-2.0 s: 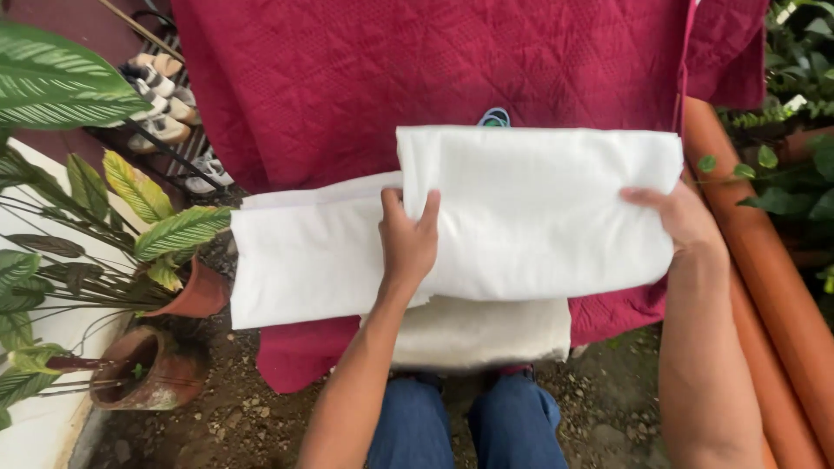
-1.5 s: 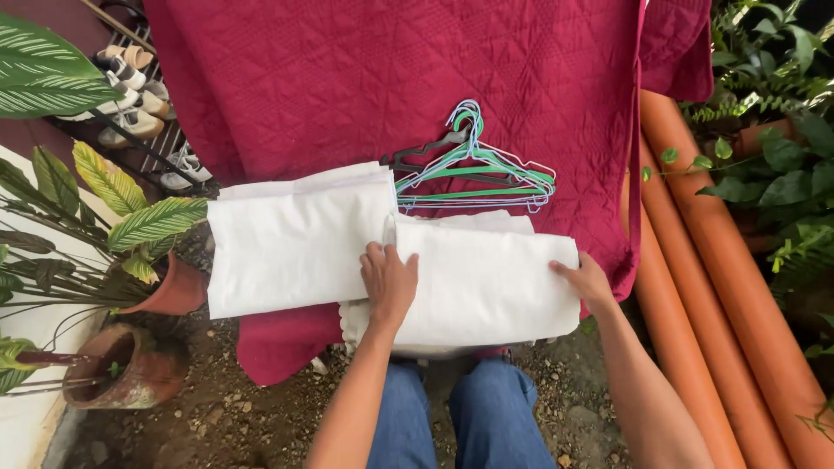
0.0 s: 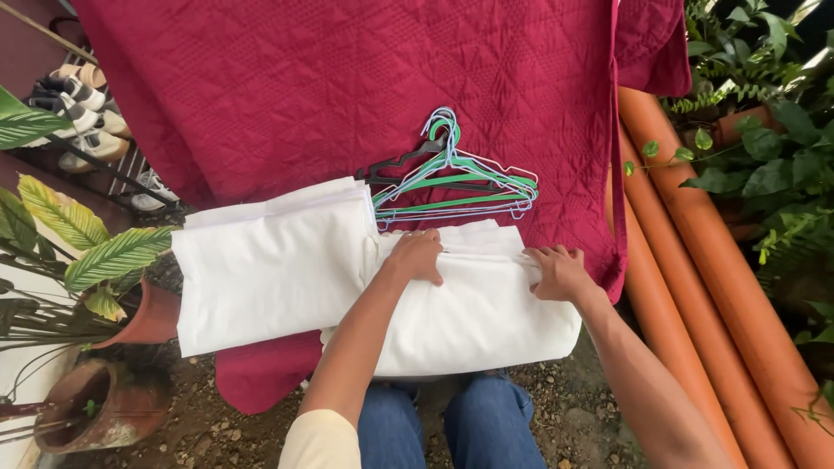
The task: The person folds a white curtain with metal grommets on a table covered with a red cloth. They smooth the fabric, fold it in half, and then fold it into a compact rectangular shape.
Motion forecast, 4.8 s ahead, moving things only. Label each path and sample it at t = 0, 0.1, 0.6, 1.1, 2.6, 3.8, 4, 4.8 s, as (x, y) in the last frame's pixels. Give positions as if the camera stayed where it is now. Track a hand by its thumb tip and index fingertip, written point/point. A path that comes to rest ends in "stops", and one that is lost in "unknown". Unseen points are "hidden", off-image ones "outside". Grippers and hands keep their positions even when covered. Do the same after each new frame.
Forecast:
folded white curtain: (472, 313) (473, 313) (462, 319) (449, 295) (272, 219) (293, 270) (286, 270) (270, 277)
left hand: (442, 284)/(442, 255) (443, 286)/(441, 259) (394, 304)/(384, 286) (375, 260)/(355, 233) (184, 265)/(176, 260) (296, 202)/(294, 202) (297, 206)/(288, 198) (346, 199)/(341, 180)
right hand: (532, 290)/(526, 255) (533, 290)/(523, 258) (510, 270)/(505, 241) (480, 237)/(487, 206) (360, 223)/(374, 212) (331, 203)/(332, 174) (351, 216)/(372, 199) (358, 242)/(385, 222)

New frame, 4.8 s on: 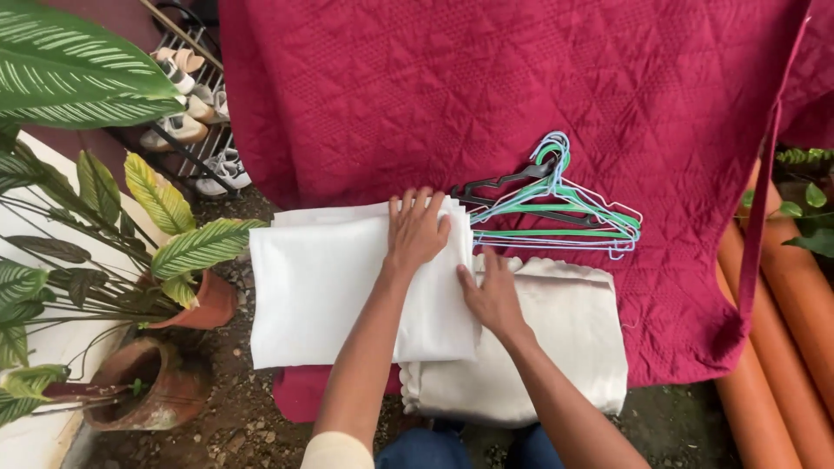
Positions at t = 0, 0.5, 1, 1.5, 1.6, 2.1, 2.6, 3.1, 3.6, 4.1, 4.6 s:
cream satin curtain with scalloped edge: (519, 343) (519, 343) (525, 344) (595, 455) outside outside outside outside outside outside outside
left hand: (447, 218)/(443, 197) (431, 268)/(402, 238) (447, 365)/(398, 372) (488, 464)/(478, 447) outside outside outside outside/(478, 445) outside outside outside
right hand: (459, 267)/(484, 247) (540, 338)/(560, 310) (595, 366)/(609, 358) (716, 443)/(701, 419) (737, 463)/(731, 465) outside outside/(644, 466) outside/(609, 456) outside outside outside

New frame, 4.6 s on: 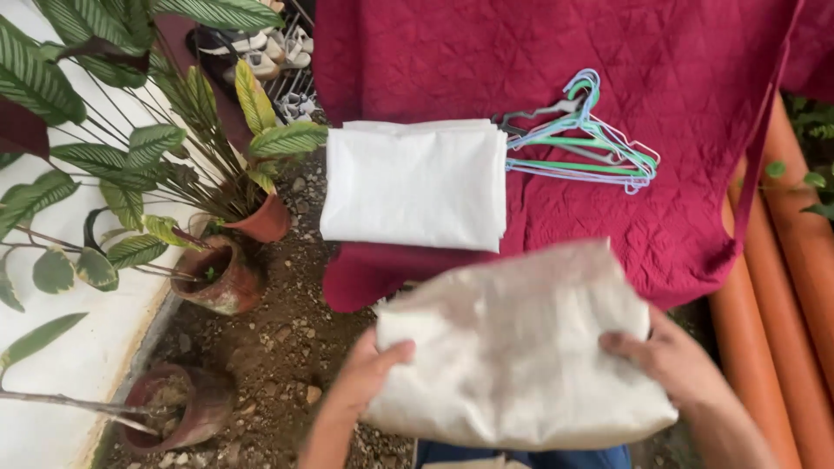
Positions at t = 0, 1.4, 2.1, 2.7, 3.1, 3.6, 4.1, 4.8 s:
cream satin curtain with scalloped edge: (517, 352) (415, 178) (411, 187) stops
left hand: (417, 344)/(406, 331) (430, 169)/(406, 142) (568, 402)/(554, 405) (531, 396)/(523, 390) stops
right hand: (604, 341)/(601, 315) (439, 183)/(441, 155) (523, 416)/(519, 400) (529, 391)/(529, 389) stops

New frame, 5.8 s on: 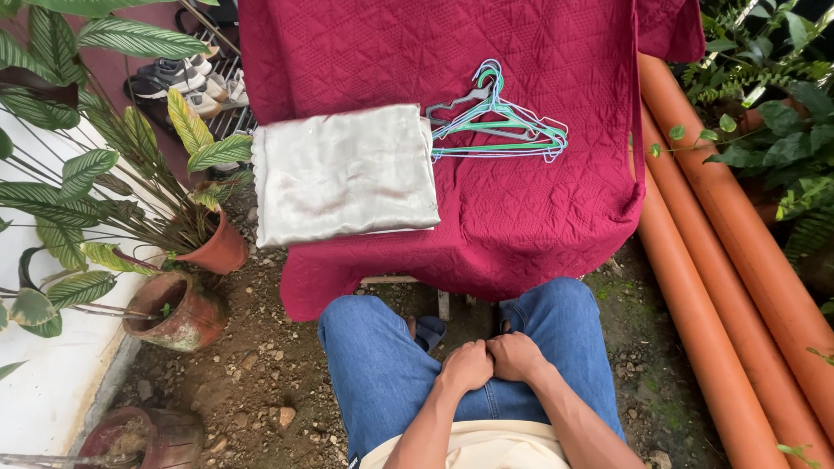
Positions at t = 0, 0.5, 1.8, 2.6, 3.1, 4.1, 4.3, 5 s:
cream satin curtain with scalloped edge: (345, 176) (345, 176) (345, 176) (349, 170) (353, 178) (356, 190) (358, 185) (356, 169)
left hand: (488, 354)/(482, 356) (489, 353)/(483, 355) (406, 230)/(386, 211) (364, 135)/(346, 114) (421, 127)/(421, 113) (299, 157)/(286, 187) (300, 161)/(289, 185) (300, 139)/(281, 168)
right hand: (491, 359)/(492, 355) (491, 358)/(492, 354) (448, 275)/(443, 260) (417, 154)/(427, 138) (425, 149)/(436, 147) (394, 149)/(417, 161) (393, 141)/(414, 161) (395, 130)/(409, 144)

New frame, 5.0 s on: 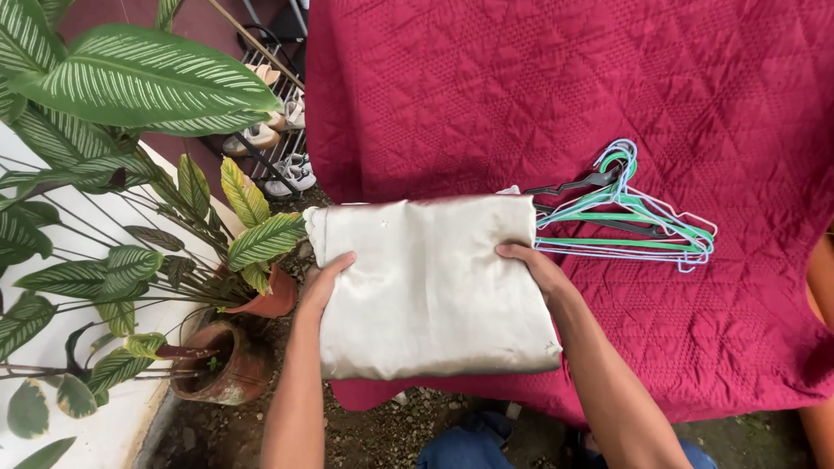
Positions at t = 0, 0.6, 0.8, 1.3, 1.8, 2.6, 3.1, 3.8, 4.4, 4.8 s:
cream satin curtain with scalloped edge: (434, 287) (436, 300) (436, 292) (439, 288) (437, 286) (444, 305) (436, 304) stops
left hand: (370, 253)/(342, 267) (367, 264)/(346, 274) (371, 254)/(342, 266) (379, 246)/(359, 257) (358, 251)/(355, 256) (378, 268)/(361, 271) (353, 275)/(300, 252) (455, 314)/(441, 266) stops
right hand: (492, 250)/(500, 248) (493, 263)/(495, 262) (493, 258)/(497, 251) (490, 251)/(497, 247) (497, 242)/(496, 244) (511, 261)/(502, 260) (507, 268)/(535, 258) (449, 313)/(452, 277) stops

